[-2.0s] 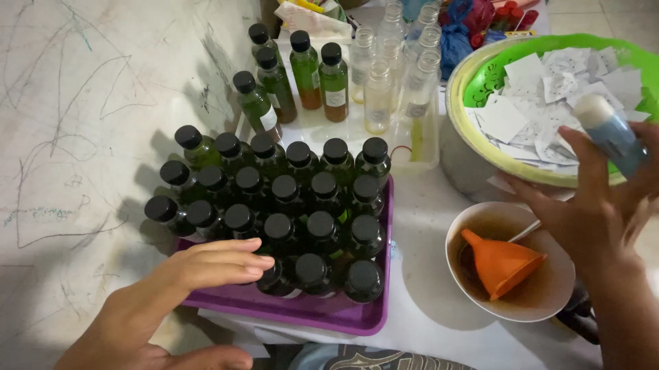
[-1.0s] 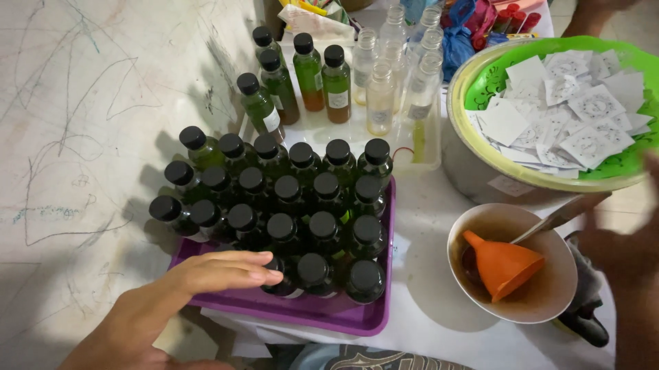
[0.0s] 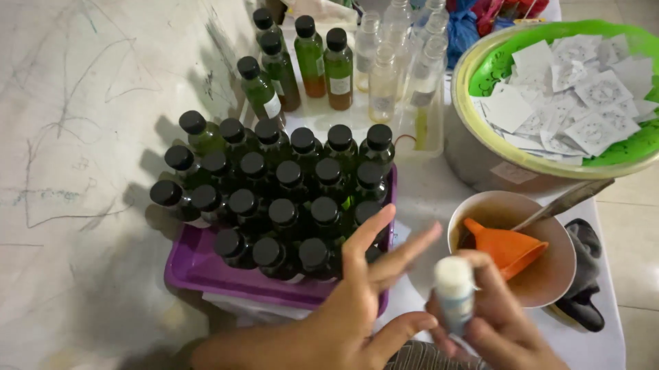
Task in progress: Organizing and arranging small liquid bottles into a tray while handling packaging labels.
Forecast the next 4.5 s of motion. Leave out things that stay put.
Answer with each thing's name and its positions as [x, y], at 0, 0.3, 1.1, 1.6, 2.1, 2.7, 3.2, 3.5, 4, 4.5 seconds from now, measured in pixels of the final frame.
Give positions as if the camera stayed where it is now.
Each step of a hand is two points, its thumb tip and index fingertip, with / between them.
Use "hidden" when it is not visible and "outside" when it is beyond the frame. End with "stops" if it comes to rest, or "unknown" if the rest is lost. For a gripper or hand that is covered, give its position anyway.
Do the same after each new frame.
blue glue stick: [454, 295] [442, 277] [326, 245] [292, 229] [331, 225] [401, 263] [414, 274] [412, 274] [412, 263] [408, 264]
light blue glue stick cap: hidden hidden hidden hidden [427, 269] [484, 237] [465, 255] [462, 259] [456, 250] [449, 257]
left hand: [429, 321]/[393, 219] [436, 298]/[374, 195] [360, 268]/[248, 202] [325, 242]/[228, 200] [352, 252]/[313, 217] [391, 275]/[405, 230] [414, 296]/[419, 241] [419, 294]/[422, 247] [412, 280]/[413, 236] [408, 283]/[413, 242]
right hand: [476, 323]/[446, 272] [453, 311]/[464, 277] [453, 250]/[448, 227] [400, 263]/[389, 248] [431, 281]/[419, 254] [500, 246]/[469, 216] [489, 292]/[448, 231] [475, 288]/[445, 241] [463, 269]/[446, 238] [456, 266]/[438, 235]

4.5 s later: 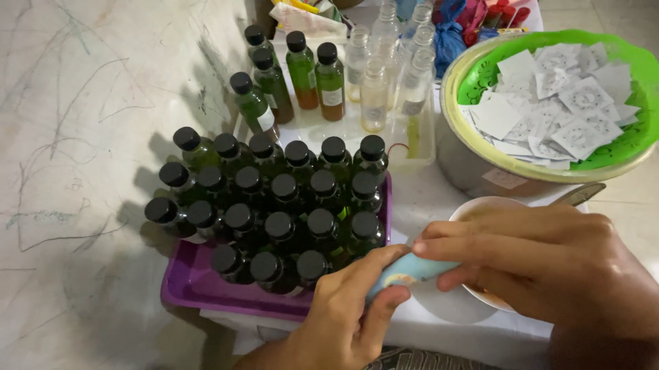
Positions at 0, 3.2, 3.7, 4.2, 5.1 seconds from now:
blue glue stick: [396, 274] [515, 135] stops
light blue glue stick cap: [439, 264] [553, 142] stops
empty clear bottle: [415, 83] [415, 83] [415, 83] [415, 83] [407, 111]
left hand: [400, 291]/[404, 249] [271, 253]/[263, 257] [270, 284]/[251, 276] [267, 160]/[207, 56] [359, 77]/[354, 35]

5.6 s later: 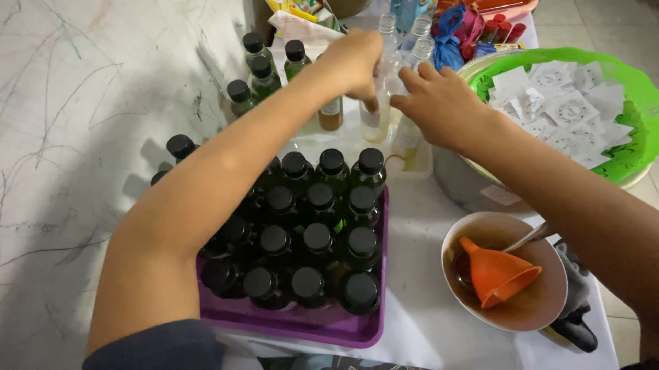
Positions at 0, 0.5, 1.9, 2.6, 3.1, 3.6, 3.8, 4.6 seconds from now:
left hand: [380, 119]/[372, 82] [374, 138]/[373, 71] [422, 1]/outside [404, 50]/[393, 12] [393, 50]/[388, 19] [369, 95]/[381, 85] [372, 68]/[384, 51] [382, 61]/[386, 44]
right hand: [430, 114]/[400, 101] [439, 51]/[436, 36] [398, 48]/[430, 48] [400, 59]/[423, 26] [405, 91]/[426, 50] [410, 90]/[430, 53] [411, 91]/[428, 57] [423, 111]/[412, 92]

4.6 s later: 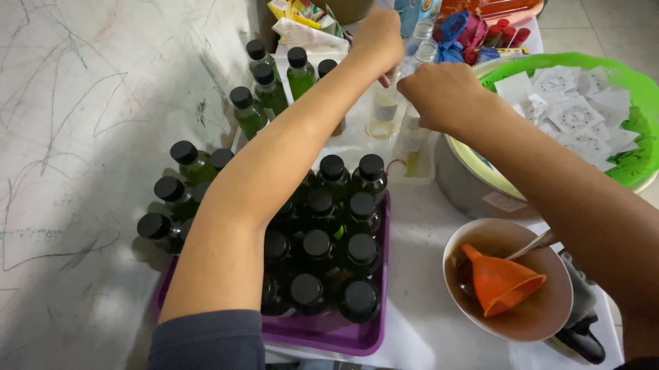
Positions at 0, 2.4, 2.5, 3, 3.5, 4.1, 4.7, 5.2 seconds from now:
empty clear bottle: [414, 134] [427, 113] stops
left hand: [384, 64]/[388, 48] [346, 32]/[361, 55] [349, 34]/[360, 64] [353, 27]/[368, 59] [353, 21]/[364, 51] [371, 11]/outside [324, 101]/[343, 68] [321, 104]/[331, 73]

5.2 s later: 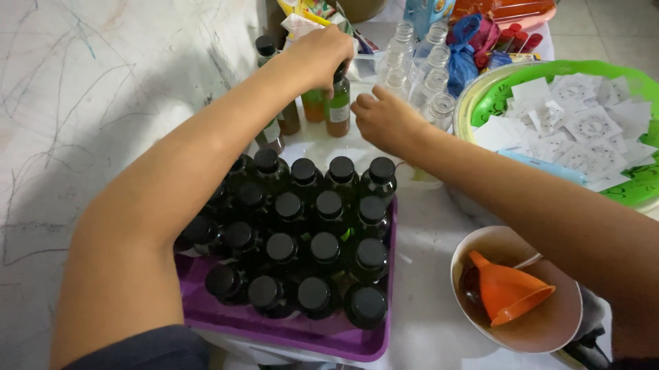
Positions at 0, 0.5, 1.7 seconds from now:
labeled green bottle with black cap: [338, 101] [341, 102] [364, 70]
empty clear bottle with yellow residue: [394, 87] [398, 93] [387, 119]
empty clear bottle: [439, 113] [433, 121] [422, 135]
left hand: [325, 104]/[337, 73] [328, 98]/[342, 66] [379, 21]/[372, 29]
right hand: [371, 129]/[368, 124] [382, 136]/[373, 107] [392, 75]/[386, 71]

